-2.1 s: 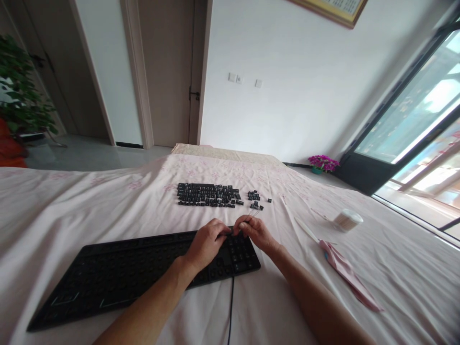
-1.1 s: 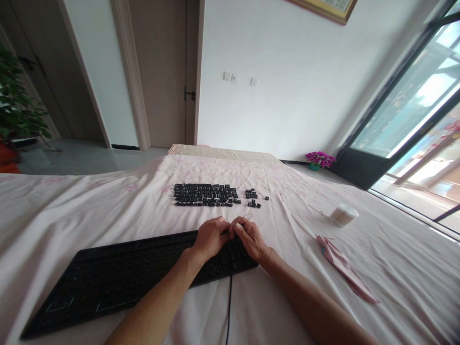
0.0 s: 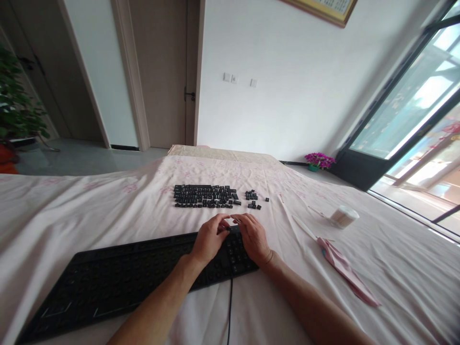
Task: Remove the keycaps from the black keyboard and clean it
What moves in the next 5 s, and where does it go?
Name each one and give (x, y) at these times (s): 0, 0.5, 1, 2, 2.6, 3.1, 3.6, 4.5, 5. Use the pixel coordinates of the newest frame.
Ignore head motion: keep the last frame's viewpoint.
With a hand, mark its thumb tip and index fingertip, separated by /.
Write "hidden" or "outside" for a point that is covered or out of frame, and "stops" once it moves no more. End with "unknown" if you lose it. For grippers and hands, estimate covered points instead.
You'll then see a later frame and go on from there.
wire keycap puller: (234, 223) (236, 226) (278, 207) hidden (259, 216) (241, 227) (238, 229) (243, 226) (252, 227)
black keycap: (228, 228) (227, 227) (271, 205) (273, 201) stops
left hand: (225, 232)/(231, 217) (226, 230)/(228, 213) (226, 231)/(234, 225) (227, 232)/(234, 231) (226, 232)/(234, 231) (227, 233)/(234, 232) (228, 233)/(234, 234) (238, 235)/(236, 236) (241, 230)/(240, 233)
right hand: (239, 223)/(230, 217) (233, 228)/(233, 226) (274, 205)/(274, 206) (276, 199)/(276, 199) (259, 204)/(250, 208) (245, 220)/(241, 225) (240, 225)/(236, 233) (242, 223)/(239, 232) (246, 225)/(241, 233)

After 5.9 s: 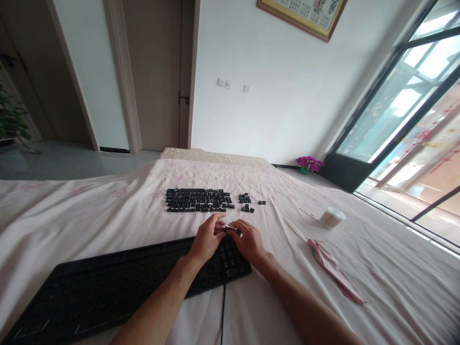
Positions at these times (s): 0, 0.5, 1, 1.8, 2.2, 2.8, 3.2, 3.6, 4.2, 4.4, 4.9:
wire keycap puller: (234, 229) (273, 209) (267, 218) (253, 239) hidden hidden hidden hidden hidden hidden hidden
black keycap: (226, 229) (267, 207) (268, 202) stops
left hand: (225, 232)/(226, 215) (214, 233)/(222, 230) (170, 244)/(175, 243) (164, 250)/(170, 244) (87, 249)/(98, 249) (105, 233)/(117, 237) (107, 232)/(118, 234) (106, 230)/(115, 232) (81, 243)/(94, 239) (75, 252)/(88, 245) (76, 249)/(86, 248)
right hand: (229, 229)/(227, 229) (270, 207)/(268, 207) (272, 203)/(270, 201) (246, 233)/(244, 230) (252, 238)/(251, 237) stops

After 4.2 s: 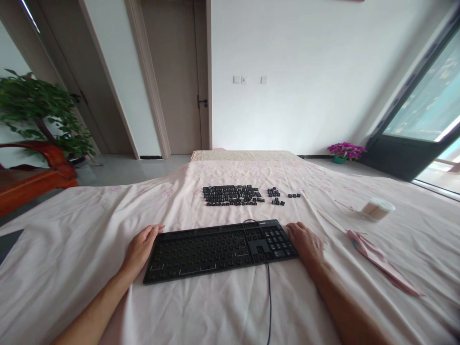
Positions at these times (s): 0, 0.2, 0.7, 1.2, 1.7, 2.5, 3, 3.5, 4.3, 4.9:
left hand: (157, 229)/(162, 226) (154, 235)/(159, 231) (154, 233)/(158, 233) (153, 233)/(158, 234) (153, 233)/(158, 235) (154, 236)/(160, 235) (154, 233)/(160, 233) (156, 235)/(161, 232) (154, 230)/(160, 231) (153, 232)/(154, 229)

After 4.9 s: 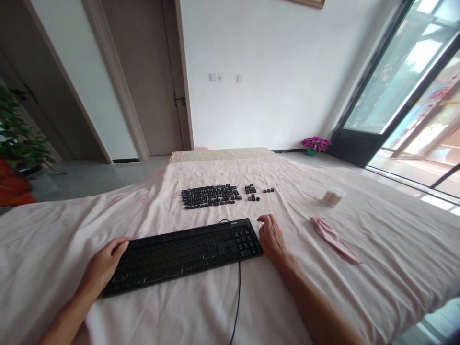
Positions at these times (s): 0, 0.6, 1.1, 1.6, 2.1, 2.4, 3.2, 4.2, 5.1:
wire keycap puller: hidden hidden (255, 214) (245, 217) (246, 216) (244, 217) (245, 219) (247, 222) (273, 211)
black keycap: hidden hidden hidden hidden hidden hidden hidden (239, 222) (259, 212)
right hand: (264, 227)/(258, 221) (268, 220)/(266, 221) (251, 212)/(249, 216) (243, 216)/(242, 221) (239, 217)/(240, 221) (239, 218)/(239, 222) (243, 218)/(242, 221) (245, 223)/(242, 222) (261, 212)/(260, 211)

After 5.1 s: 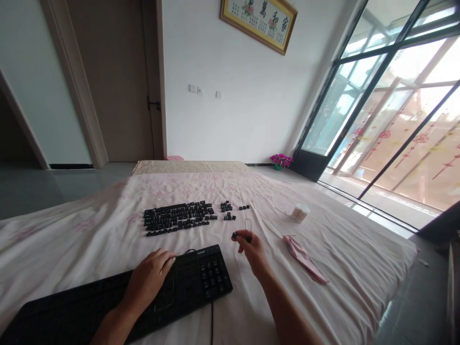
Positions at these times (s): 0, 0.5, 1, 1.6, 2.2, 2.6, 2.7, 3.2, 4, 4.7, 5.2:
wire keycap puller: (249, 235) (239, 239) (212, 246) (206, 252) (211, 250) (213, 246) (213, 245) (220, 241) hidden hidden hidden
black keycap: (234, 237) (224, 242) (192, 253) (189, 254) (187, 257) (191, 253) (190, 252) (207, 247) (236, 220) (252, 207) (249, 206)
left hand: (173, 258)/(178, 257) (179, 258)/(184, 254) (190, 255)/(190, 254) (186, 257)/(185, 256) (184, 260)/(183, 260) (189, 255)/(187, 254) (190, 255)/(187, 255) (193, 258)/(190, 252) (174, 259)/(177, 256) stops
right hand: (237, 236)/(235, 235) (227, 241)/(225, 238) (196, 253)/(194, 250) (193, 255)/(191, 248) (190, 257)/(189, 255) (195, 252)/(194, 251) (196, 252)/(195, 252) (212, 245)/(210, 245) unknown

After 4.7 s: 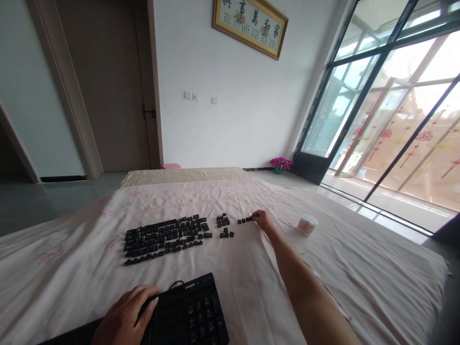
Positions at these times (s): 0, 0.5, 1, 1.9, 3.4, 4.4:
wire keycap puller: hidden hidden hidden (192, 297) (182, 304) (184, 311)
left hand: (154, 300)/(160, 293) (156, 299)/(162, 293) (152, 301)/(160, 295) (167, 319)/(177, 312) (171, 320)/(180, 314) (190, 306)/(187, 313)
right hand: (254, 219)/(253, 217) (253, 206)/(251, 213) (254, 213)/(251, 221) (186, 295)/(181, 299) (181, 299)/(177, 309) (186, 307)/(183, 324)

